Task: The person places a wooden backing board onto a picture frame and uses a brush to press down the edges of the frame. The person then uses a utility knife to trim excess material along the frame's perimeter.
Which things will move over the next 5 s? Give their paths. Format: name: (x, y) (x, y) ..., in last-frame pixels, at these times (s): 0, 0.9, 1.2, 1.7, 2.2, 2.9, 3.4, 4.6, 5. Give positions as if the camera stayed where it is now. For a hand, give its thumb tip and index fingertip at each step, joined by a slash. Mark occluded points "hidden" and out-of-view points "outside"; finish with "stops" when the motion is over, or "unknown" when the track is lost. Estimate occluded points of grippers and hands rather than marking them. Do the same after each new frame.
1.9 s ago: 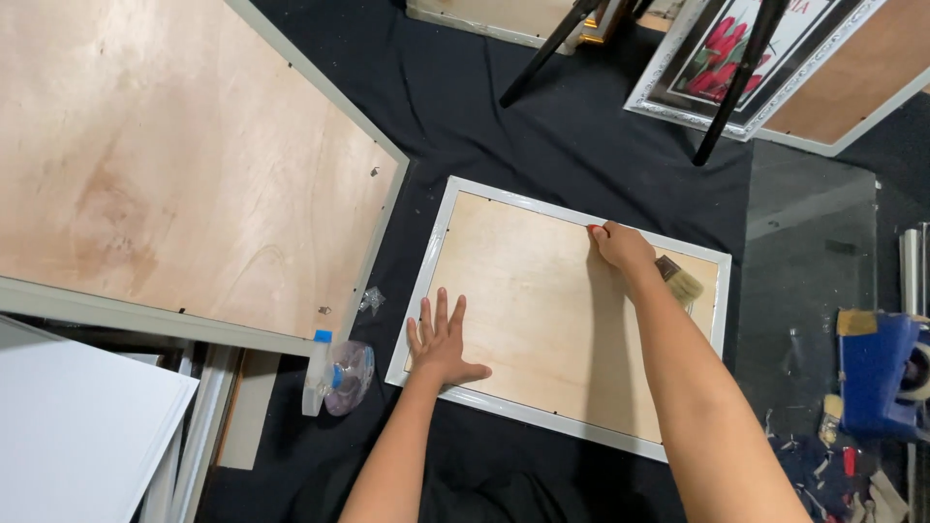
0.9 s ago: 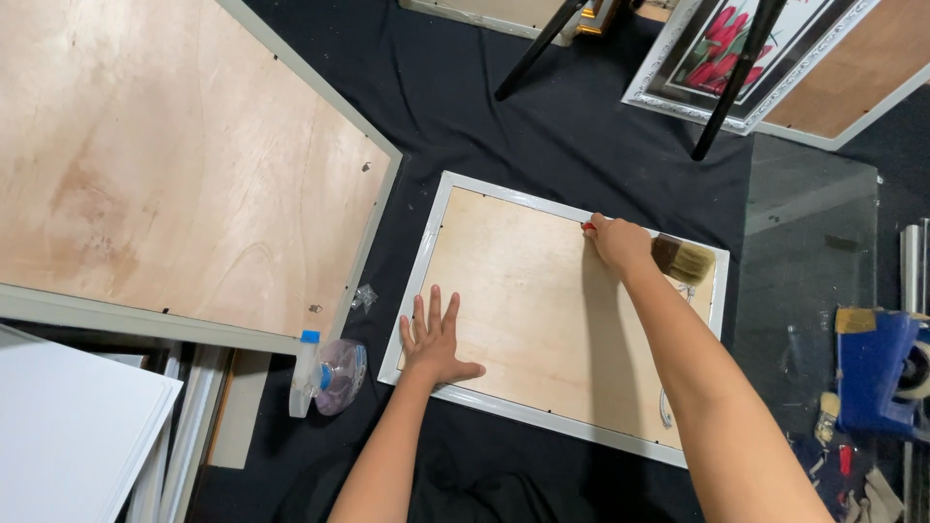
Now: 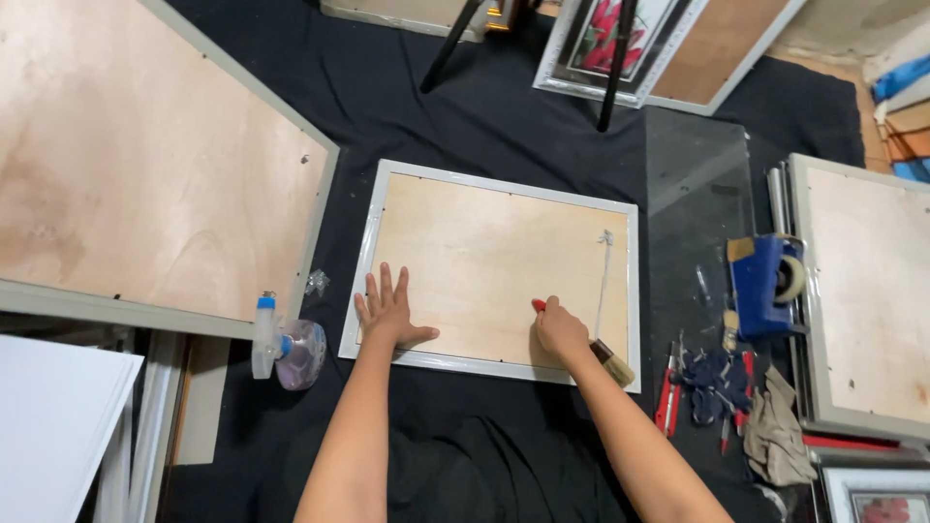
paintbrush with red-tipped wooden handle: (593, 346) (619, 386) (615, 386) (602, 362) (614, 304) (622, 300) (621, 263) (664, 228) (664, 228)
left hand: (435, 337)/(404, 271) (520, 352)/(495, 290) (519, 353)/(494, 291) (522, 353)/(494, 289) (523, 348)/(496, 288) (525, 349)/(498, 289) (543, 323)/(512, 270) stops
right hand: (543, 310)/(547, 316) (625, 332)/(611, 351) (622, 333)/(617, 352) (622, 332)/(624, 344) (628, 256)/(613, 273) (622, 253)/(620, 274) (622, 262)/(625, 271) (601, 206)/(608, 208) (601, 212)/(608, 214)

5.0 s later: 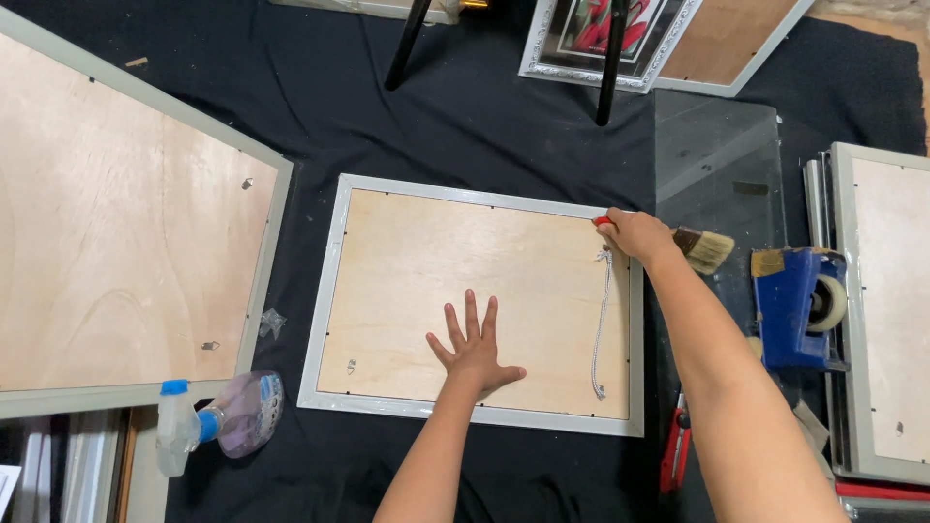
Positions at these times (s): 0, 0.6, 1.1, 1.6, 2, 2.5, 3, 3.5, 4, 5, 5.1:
paintbrush with red-tipped wooden handle: (673, 240) (663, 269) (662, 251) (652, 234) (645, 334) (682, 399) (670, 380) (644, 412) (447, 407) (625, 381) (553, 374)
left hand: (524, 376)/(492, 300) (523, 376)/(492, 301) (522, 376)/(491, 303) (522, 377)/(491, 303) (523, 377)/(494, 301) (472, 332)/(464, 310) (381, 384)/(377, 369) (339, 405)/(338, 393) (284, 438)/(291, 415) (370, 383)/(332, 363) (369, 386)/(324, 367)
right hand: (599, 222)/(608, 222) (596, 229)/(610, 238) (601, 231)/(611, 230) (605, 236)/(608, 238) (579, 297)/(580, 293) (671, 397)/(671, 384) (659, 402)/(655, 396) (634, 411)/(642, 408) (436, 410)/(451, 402) (624, 376)/(631, 375) (553, 371)/(560, 367)

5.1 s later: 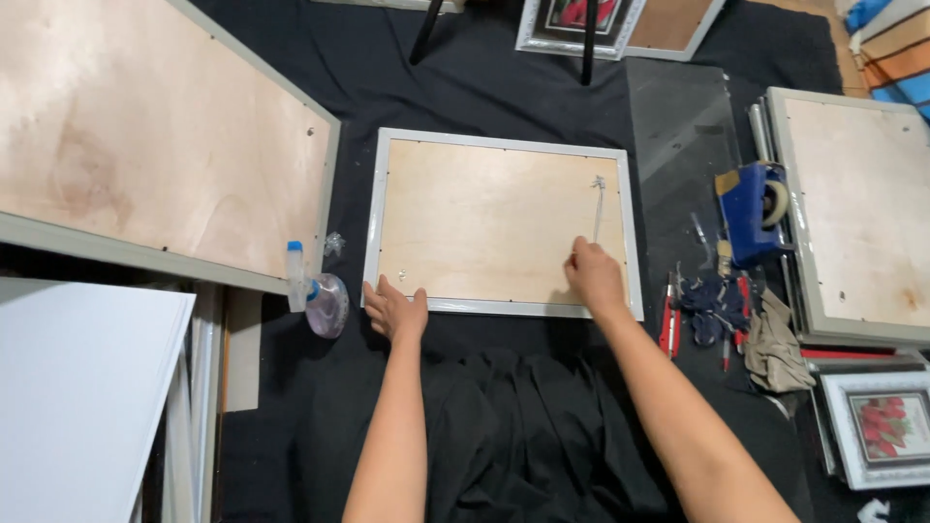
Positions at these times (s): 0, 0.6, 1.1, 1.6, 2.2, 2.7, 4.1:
paintbrush with red-tipped wooden handle: (573, 264) (447, 238) (627, 242) (418, 214) (563, 212) (561, 188) (560, 147)
left hand: (422, 290)/(382, 279) (423, 292)/(377, 271) (456, 298)/(400, 265) (448, 290)/(392, 262) (446, 287)/(393, 261) (426, 275)/(394, 258) (427, 278)/(395, 257)
right hand: (573, 261)/(578, 258) (460, 222)/(463, 220) (629, 233)/(633, 232) (408, 209)/(417, 208) (579, 195)/(583, 191) (561, 186)/(565, 183) (562, 139)/(566, 136)

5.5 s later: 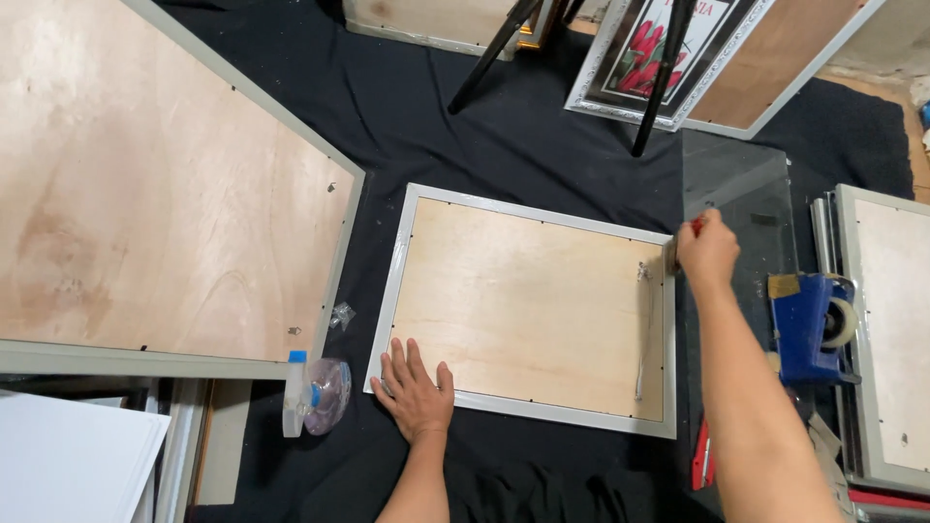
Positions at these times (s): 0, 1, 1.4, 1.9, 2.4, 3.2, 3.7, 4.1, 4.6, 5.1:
paintbrush with red-tipped wooden handle: (682, 241) (449, 243) (431, 326) (418, 364) (526, 390) (667, 417) (702, 414) (698, 391) (680, 255) (667, 249)
left hand: (441, 364)/(409, 339) (443, 364)/(412, 342) (370, 365)/(364, 340) (338, 376)/(370, 357) (364, 360)/(390, 350) (427, 365)/(421, 367) (455, 389)/(417, 366) (459, 370)/(435, 353) (457, 370)/(438, 348) (459, 368)/(439, 345)
right hand: (689, 225)/(699, 225) (466, 233)/(471, 234) (439, 321)/(444, 319) (430, 350)/(432, 346) (541, 386)/(538, 371) (679, 421)/(675, 403) (709, 402)/(710, 391) (708, 381)/(710, 382) (692, 230)/(699, 236) (688, 239)/(697, 252)

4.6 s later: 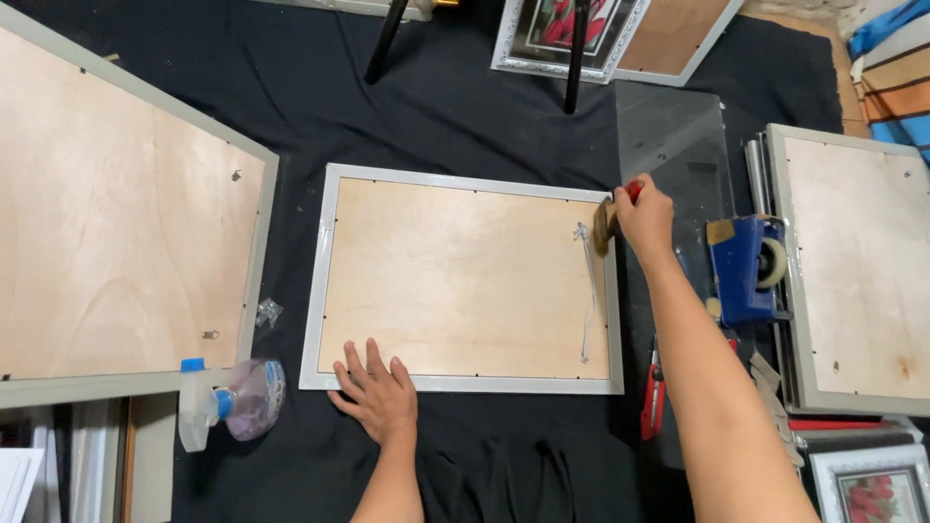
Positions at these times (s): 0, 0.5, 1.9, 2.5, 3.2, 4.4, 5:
paintbrush with red-tipped wooden handle: (612, 215) (598, 209) (475, 197) (462, 238) (487, 293) (567, 348) (434, 359)
left hand: (392, 358)/(368, 338) (394, 356)/(369, 334) (394, 357)/(369, 338) (393, 356)/(369, 337) (394, 356)/(371, 339) (372, 336)/(371, 334) (315, 375)/(317, 370)
right hand: (620, 188)/(628, 193) (617, 198)/(625, 210) (473, 204)/(476, 196) (480, 226)/(488, 234) (487, 293)/(488, 289) (567, 337)/(571, 338) (450, 342)/(454, 336)

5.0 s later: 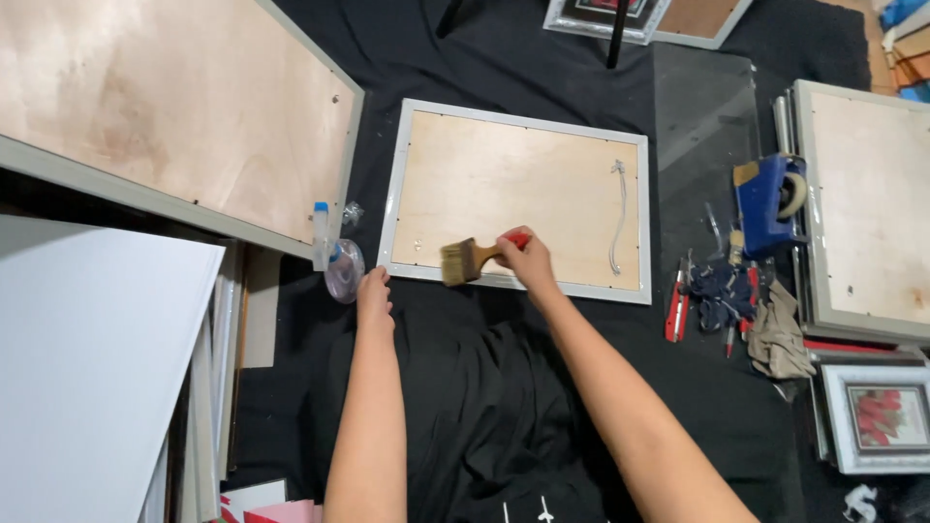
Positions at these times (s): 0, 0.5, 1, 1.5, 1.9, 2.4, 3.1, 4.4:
paintbrush with red-tipped wooden handle: (484, 254) (620, 273) (670, 281) (686, 262) (679, 269) (659, 201) (682, 141) (432, 192)
left hand: (384, 264)/(382, 268) (390, 267)/(386, 269) (399, 270)/(389, 274) (445, 276)/(406, 263) (499, 308)/(458, 251) stops
right hand: (499, 238)/(501, 236) (636, 264)/(639, 259) (688, 275)/(692, 273) (701, 267)/(704, 262) (695, 268)/(697, 267) (666, 183)/(670, 185) (683, 139)/(687, 138) (441, 192)/(444, 190)

